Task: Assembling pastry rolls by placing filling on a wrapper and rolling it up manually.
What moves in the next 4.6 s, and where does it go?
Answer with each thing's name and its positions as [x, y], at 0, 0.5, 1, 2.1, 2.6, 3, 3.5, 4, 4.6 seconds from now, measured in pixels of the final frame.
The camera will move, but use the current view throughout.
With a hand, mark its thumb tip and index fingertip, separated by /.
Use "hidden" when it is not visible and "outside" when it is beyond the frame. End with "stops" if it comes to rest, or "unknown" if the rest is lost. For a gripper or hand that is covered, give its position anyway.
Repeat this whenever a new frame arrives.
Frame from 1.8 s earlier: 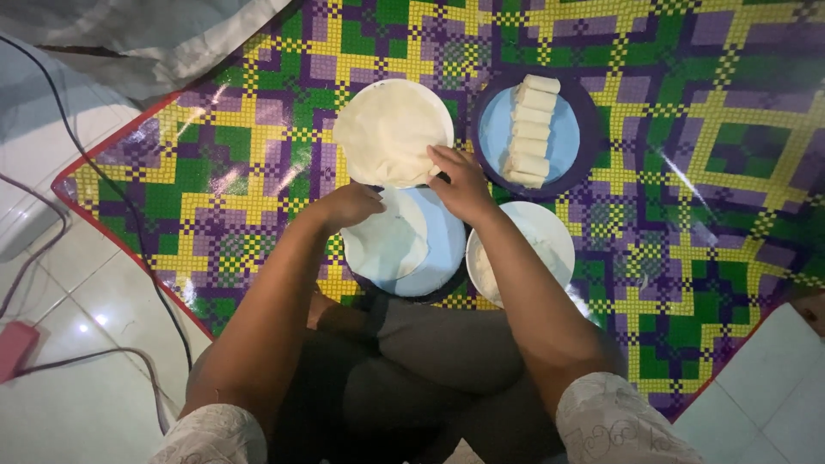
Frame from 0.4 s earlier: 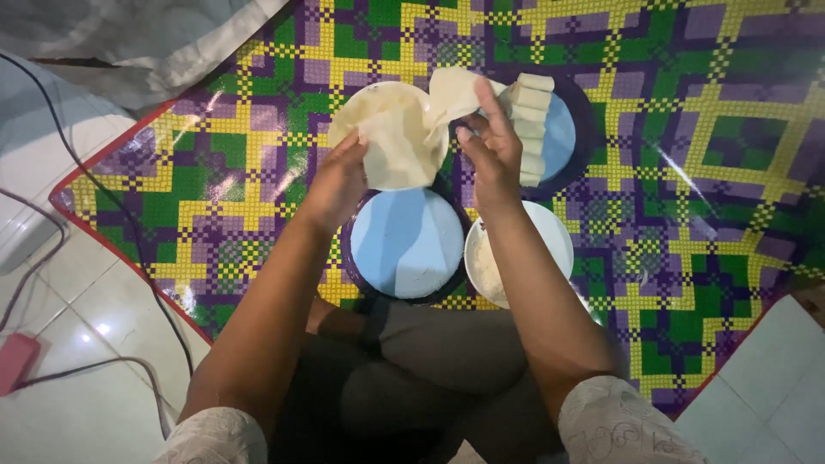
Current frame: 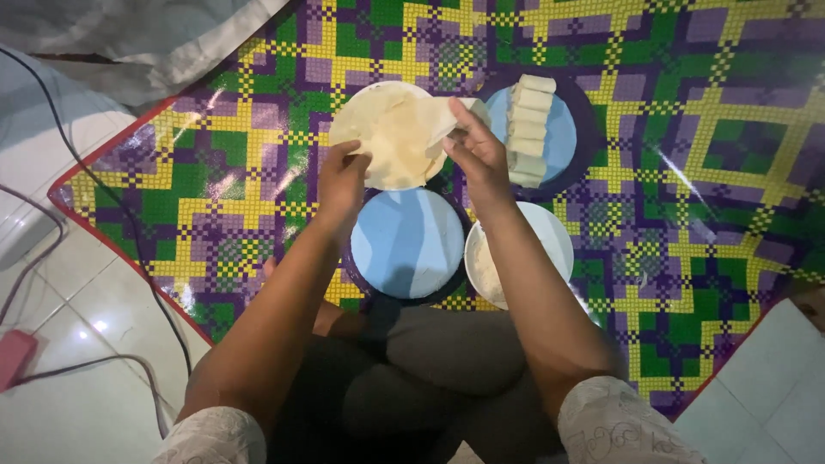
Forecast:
thin round pastry wrapper: [442, 119] [410, 165] [391, 128] [392, 128] [393, 127] [393, 148] [416, 171] [404, 234] [408, 227]
left hand: [367, 154]/[358, 144] [375, 154]/[367, 154] [360, 159]/[346, 143] [388, 192]/[390, 184] [389, 189]/[392, 168] [388, 152]/[367, 126] [378, 157]/[383, 146] [368, 240]/[372, 227] [359, 206]/[350, 200]
right hand: [447, 142]/[457, 100] [443, 148]/[446, 138] [435, 165]/[441, 134] [420, 194]/[412, 184] [418, 195]/[409, 173] [414, 164]/[404, 136] [460, 161]/[449, 151] [449, 238]/[442, 227] [446, 208]/[453, 209]

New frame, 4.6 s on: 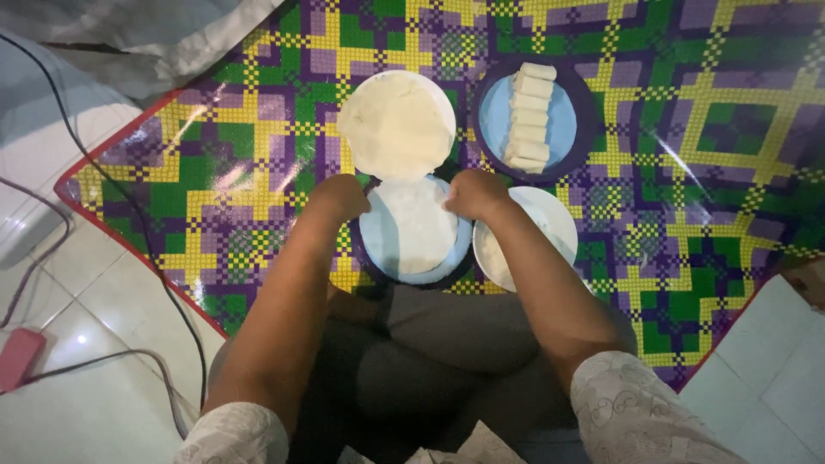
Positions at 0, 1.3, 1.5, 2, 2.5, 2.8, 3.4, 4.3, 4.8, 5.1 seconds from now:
thin round pastry wrapper: [411, 226] [443, 244] stops
left hand: [363, 208]/[353, 202] [417, 260]/[421, 239] [416, 263]/[425, 245] [428, 273]/[435, 247] [478, 291]/[478, 263] [519, 271]/[520, 234] [495, 286]/[517, 232] [488, 269]/[491, 234] [493, 249]/[498, 236] [506, 241]/[508, 227]
right hand: [448, 205]/[455, 207] [552, 260]/[560, 238] [544, 264]/[552, 243] [554, 249]/[555, 234] [568, 240]/[564, 229] [534, 234]/[529, 226] [516, 222]/[515, 210] [516, 223]/[516, 205] [518, 231]/[513, 209] [516, 239]/[507, 220]

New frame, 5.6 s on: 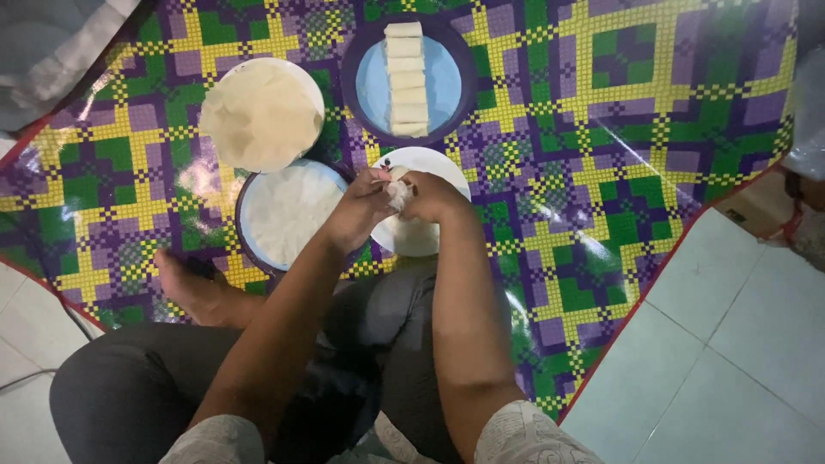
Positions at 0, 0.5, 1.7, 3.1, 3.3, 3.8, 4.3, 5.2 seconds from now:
clump of white shredded filling: [397, 192] [397, 187] [425, 151] [424, 161] [424, 161] [407, 195] [397, 186] [389, 202]
left hand: [394, 188]/[390, 175] [377, 181]/[379, 171] [401, 222]/[404, 205] [390, 215]/[402, 221] [405, 212]/[403, 212] [417, 215]/[398, 175] [390, 204]/[386, 182] [377, 192]/[378, 196]
right hand: [402, 215]/[399, 187] [407, 199]/[415, 195] [441, 162]/[430, 154] [438, 169]/[434, 164] [438, 170]/[433, 165] [420, 196]/[411, 189] [428, 187]/[421, 174] [426, 184]/[424, 169]

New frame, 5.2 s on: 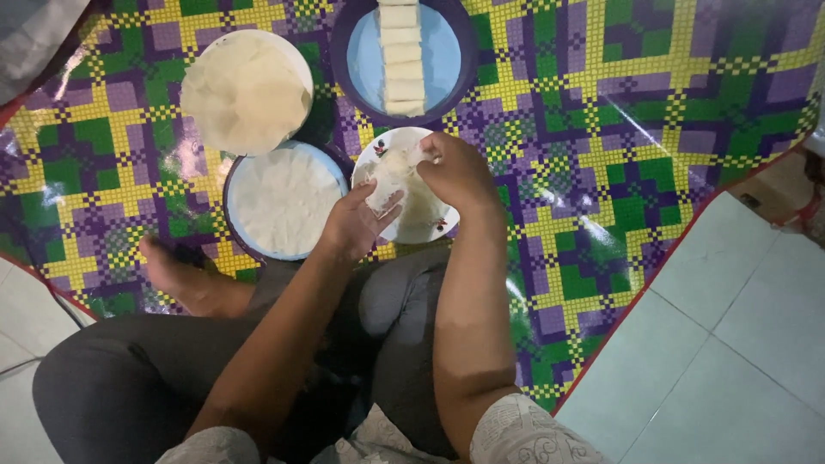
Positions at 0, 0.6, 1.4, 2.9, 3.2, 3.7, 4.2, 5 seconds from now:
left hand: [373, 178]/[374, 182] [369, 176]/[368, 175] [380, 185]/[389, 193] [389, 198]/[385, 166] [387, 198]/[376, 153] [400, 204]/[393, 178] [397, 201]/[382, 184] [399, 193]/[392, 179]
right hand: [425, 169]/[422, 152] [430, 159]/[417, 147] [426, 173]/[411, 142] [397, 197]/[404, 171] [395, 193]/[402, 173] [416, 182]/[406, 176] [421, 182]/[406, 169] [419, 180]/[403, 163]

